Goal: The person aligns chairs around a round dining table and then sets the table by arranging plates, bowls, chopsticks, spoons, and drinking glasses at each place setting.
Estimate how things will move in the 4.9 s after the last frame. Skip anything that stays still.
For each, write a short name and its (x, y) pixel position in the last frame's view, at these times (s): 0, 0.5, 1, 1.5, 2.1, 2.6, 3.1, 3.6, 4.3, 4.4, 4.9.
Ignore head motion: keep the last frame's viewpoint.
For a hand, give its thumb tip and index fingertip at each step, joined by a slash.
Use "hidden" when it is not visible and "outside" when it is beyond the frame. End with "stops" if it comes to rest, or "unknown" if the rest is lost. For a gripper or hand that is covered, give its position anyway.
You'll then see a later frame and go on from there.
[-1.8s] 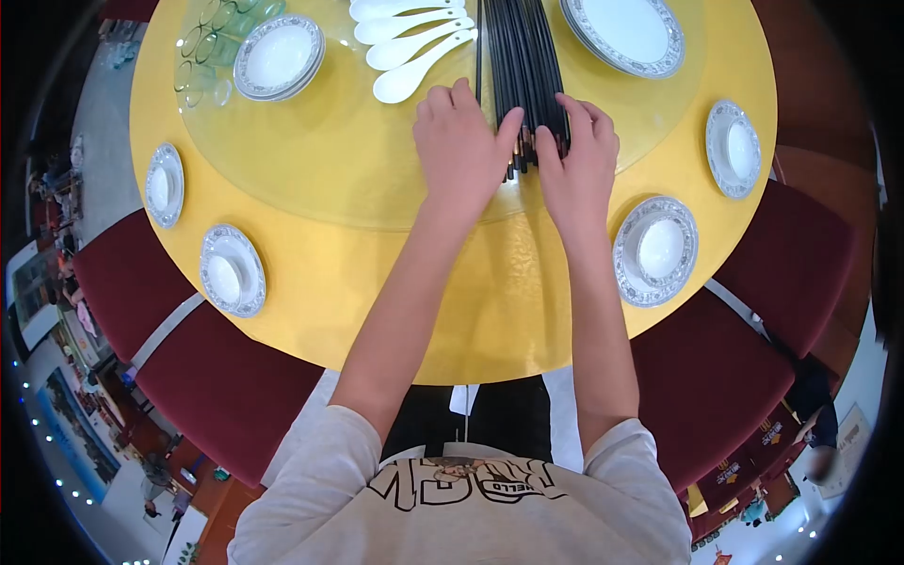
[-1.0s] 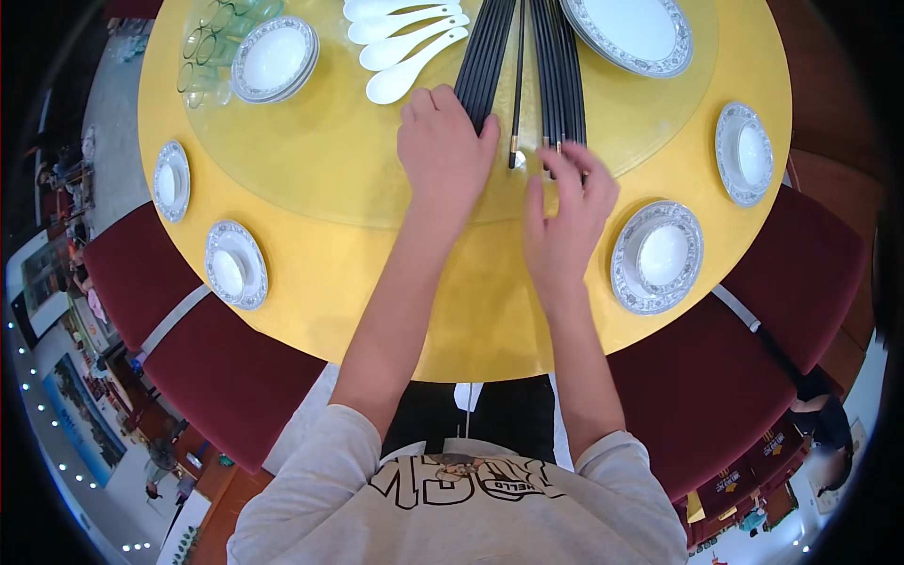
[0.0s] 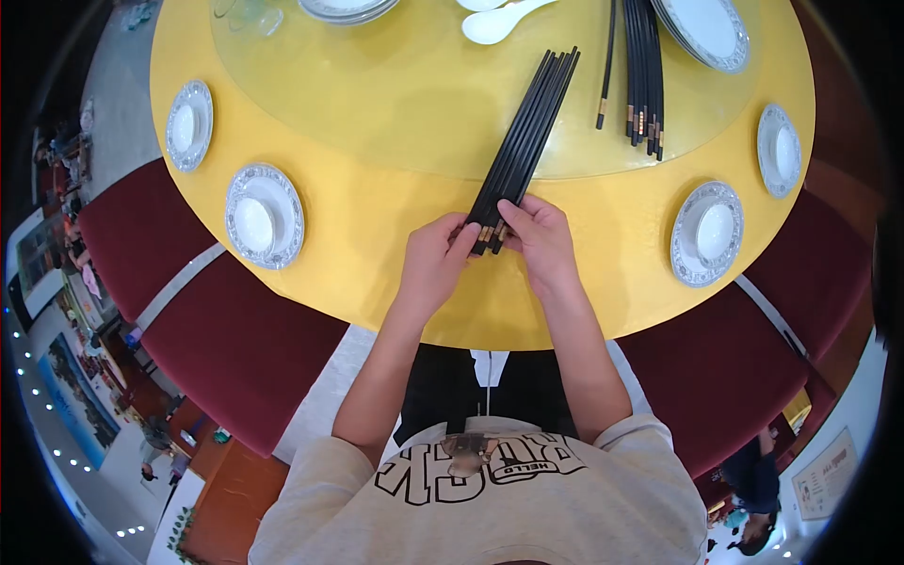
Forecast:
handful of black chopsticks: (525, 148) (432, 182) (253, 166) (199, 147) (205, 118) (222, 163) (246, 258) (319, 219) (330, 210) (337, 211) (450, 234)
pair of black chopsticks: hidden hidden hidden (173, 175) (175, 156) (182, 163) stops
left hand: (476, 227)/(478, 230) (430, 265)/(435, 272) (275, 263)/(284, 259) (206, 242)/(215, 240) (198, 204)/(210, 206) (210, 250)/(215, 243) (256, 292)/(259, 289) (257, 261)/(263, 266) (240, 256)/(243, 255) (227, 265)/(229, 261) (444, 272)/(446, 264)
right hand: (502, 201)/(491, 202) (422, 251)/(414, 247) (250, 230)/(253, 228) (201, 190)/(209, 185) (206, 171)/(215, 168) (226, 220)/(230, 218) (263, 312)/(266, 312) (320, 284)/(325, 279) (323, 282)/(327, 274) (328, 283)/(330, 276) (445, 314)/(432, 301)

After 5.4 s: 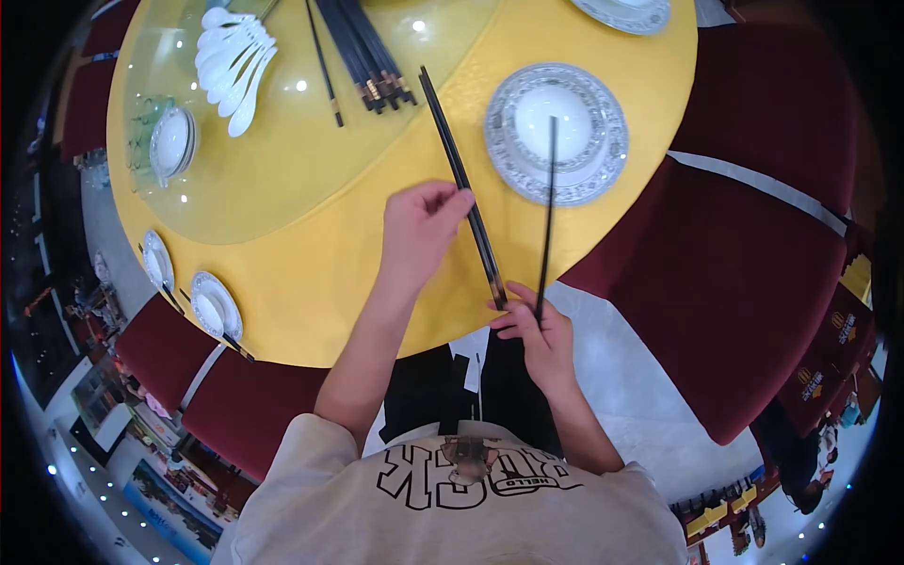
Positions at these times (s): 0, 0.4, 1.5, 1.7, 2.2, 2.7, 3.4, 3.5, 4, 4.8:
handful of black chopsticks: (548, 226) (627, 223) (434, 194) (401, 201) (494, 95) (585, 27) (602, 24) (600, 23) (600, 11) (604, 0)
pair of black chopsticks: (463, 188) (497, 132) (506, 115) stops
left hand: (468, 195)/(469, 203) (497, 134)/(487, 141) (373, 273)/(375, 279) (413, 318)/(412, 319) (503, 154)/(514, 137) (614, 38)/(610, 43) (587, 2)/(582, 16) (562, 4)/(561, 15) (412, 51)/(424, 45) (247, 109)/(222, 61)
right hand: (512, 307)/(501, 289) (592, 291)/(579, 272) (439, 271)/(424, 256) (404, 284)/(382, 283) (531, 219)/(516, 237) (658, 126)/(639, 124) (645, 88)/(628, 95) (641, 87)/(624, 92) (631, 76)/(644, 62) (518, 85)/(503, 76)

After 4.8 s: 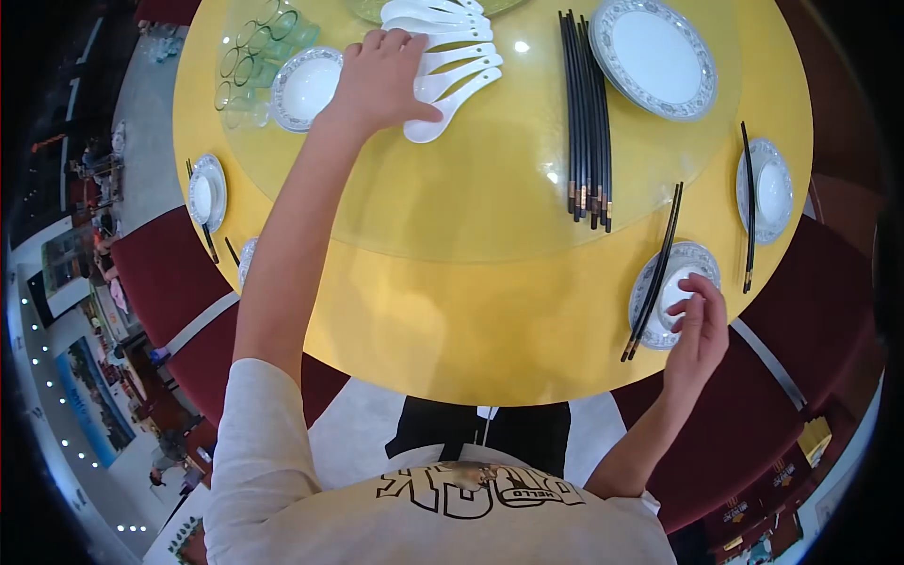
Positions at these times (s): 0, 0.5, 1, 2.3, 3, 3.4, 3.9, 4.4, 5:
white ceramic spoon: (446, 110) (461, 110) (465, 121) (358, 319) (298, 272) (305, 271) (291, 279) stops
white ceramic spoon: (452, 78) (467, 78) (465, 110) (337, 323) (299, 279) (295, 285) (292, 284) (199, 245) (200, 198)
white ceramic spoon: (455, 58) (466, 62) (467, 102) (348, 313) (325, 269) (321, 277) (327, 274) (257, 221) (234, 182)
white ceramic spoon: (455, 40) (463, 50) (464, 93) (344, 311) (322, 263) (318, 271) (326, 268) (260, 214) (237, 176)
left hand: (426, 113)/(422, 37) (442, 116)/(437, 43) (442, 133)/(440, 93) (337, 317)/(316, 301) (267, 256)/(260, 249) (271, 251)/(268, 248) (252, 260)/(246, 255) (226, 234)/(217, 219) (205, 183)/(204, 176)
right hand: (695, 295)/(688, 279) (521, 239)/(517, 222) (470, 178)/(483, 152) (359, 332)/(370, 327) (315, 294)/(324, 282) (313, 295)/(324, 288) (322, 292)/(330, 287) (262, 242)/(269, 242) (234, 208)/(245, 203)

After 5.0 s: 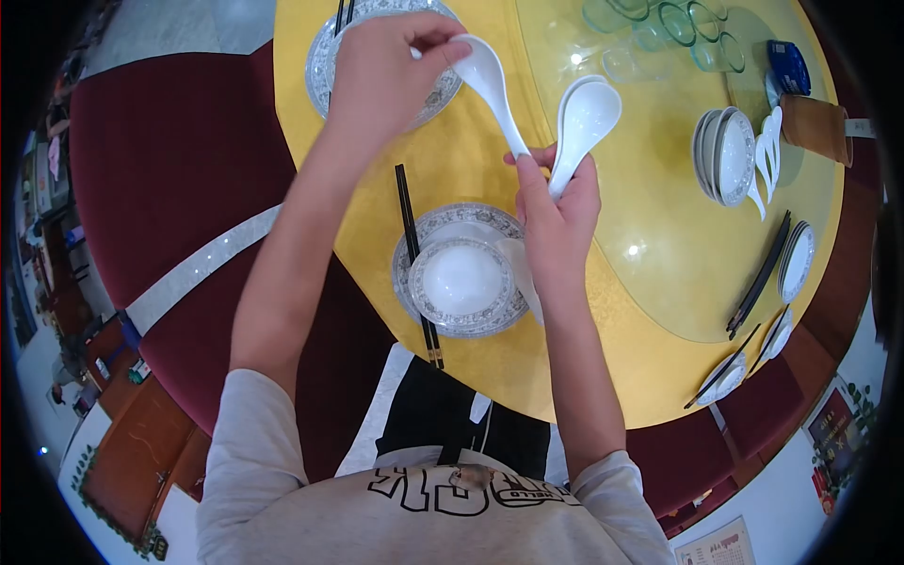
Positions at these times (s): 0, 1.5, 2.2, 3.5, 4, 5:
white ceramic spoon: (489, 88) hidden (442, 78) stops
white ceramic spoon: (582, 130) (605, 236) (726, 424) (712, 399) stops
white ceramic spoon: (578, 120) (625, 247) (703, 431) (698, 408) (770, 367) (767, 359)
left hand: (460, 52)/(455, 35) (638, 272)/(664, 220) (740, 416)/(745, 415) (748, 396)/(752, 394) (757, 390)/(760, 388) (677, 393)/(664, 414)
right hand: (524, 155)/(532, 155) (602, 292)/(623, 286) (696, 437)/(695, 433) (694, 419)/(690, 416) (762, 379)/(760, 375) (767, 369)/(771, 365)

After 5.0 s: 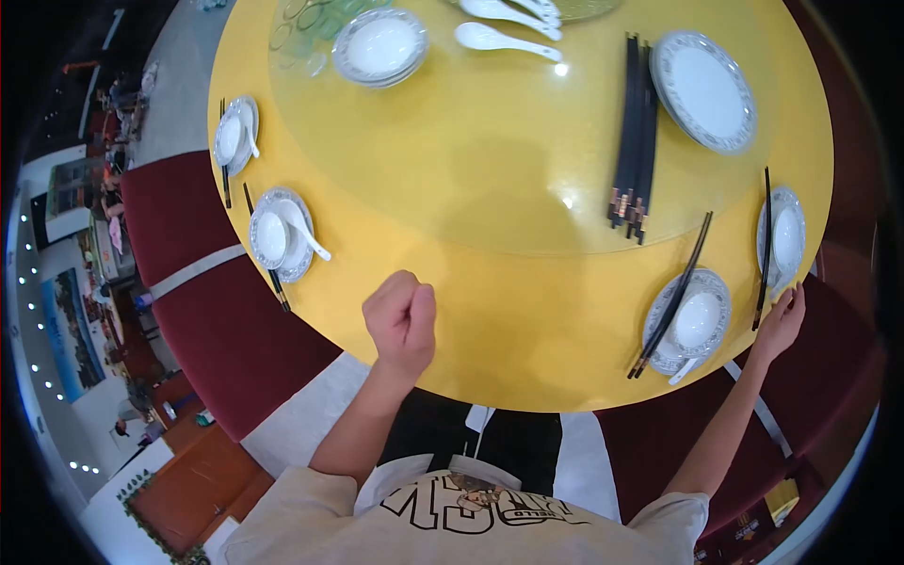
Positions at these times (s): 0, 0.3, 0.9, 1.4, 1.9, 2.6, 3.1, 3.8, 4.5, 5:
green-tinted drinking glass: hidden hidden (312, 36) (207, 124) (227, 140) stops
clear drinking glass: (305, 59) (305, 59) (305, 59) (314, 61) (274, 184) (274, 242) (263, 237) stops
green-rimmed drinking glass: hidden hidden hidden hidden hidden hidden hidden (330, 14) (313, 107) (325, 168)
dark-rimmed drinking glass: hidden hidden hidden hidden hidden hidden hidden (304, 3) (307, 83) (287, 102)
left hand: (423, 285)/(411, 315) (282, 180)/(277, 165) (308, 48)/(288, 28) (204, 125)/(192, 117) (229, 144)/(213, 129) (213, 179)/(192, 157) (228, 122)/(220, 109) (330, 19)/outside (292, 101)/(283, 64) (296, 126)/(284, 85)
right hand: (789, 289)/(798, 284) (774, 285)/(779, 277) (303, 115)/(324, 77) (297, 68)/(331, 34) (254, 182)/(286, 154) (270, 260)/(250, 230) (258, 252)/(241, 218) (307, 239)/(300, 214) (309, 132)/(336, 90) (300, 184)/(343, 148)

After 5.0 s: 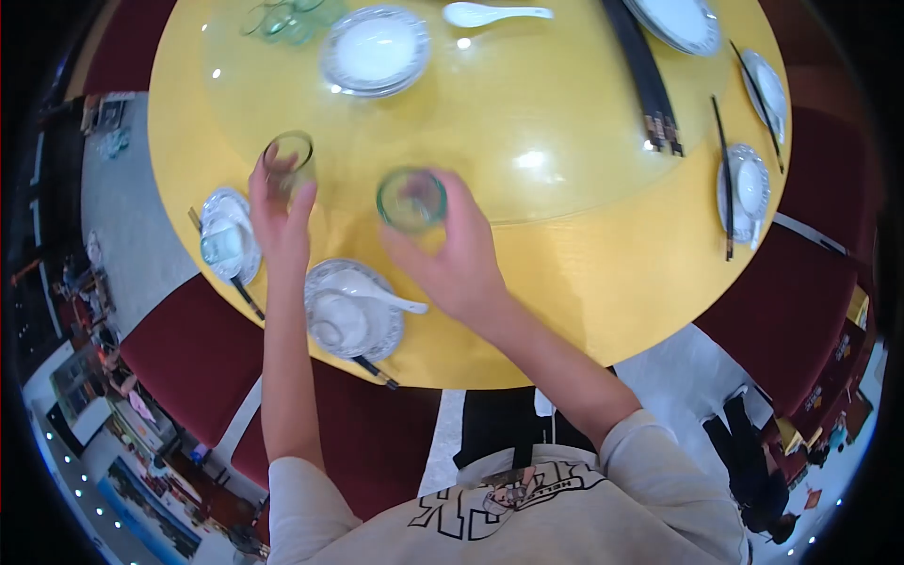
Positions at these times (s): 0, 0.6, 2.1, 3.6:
pair of black chopsticks: (726, 178) (726, 178) (726, 178) (687, 196)
green-rimmed drinking glass: (412, 205) (808, 268) (771, 88) (779, 93)
dark-rimmed drinking glass: (288, 165) (746, 250) (753, 187) (753, 187)
round glass turntable: (445, 56) (445, 56) (445, 56) (488, 60)
left hand: (314, 186)/(272, 149) (761, 265)/(723, 217) (754, 204)/(760, 175) (459, 222)/(413, 187)
right hand: (381, 240)/(413, 176) (797, 298)/(775, 250) (766, 92)/(771, 73) (674, 189)/(687, 169)

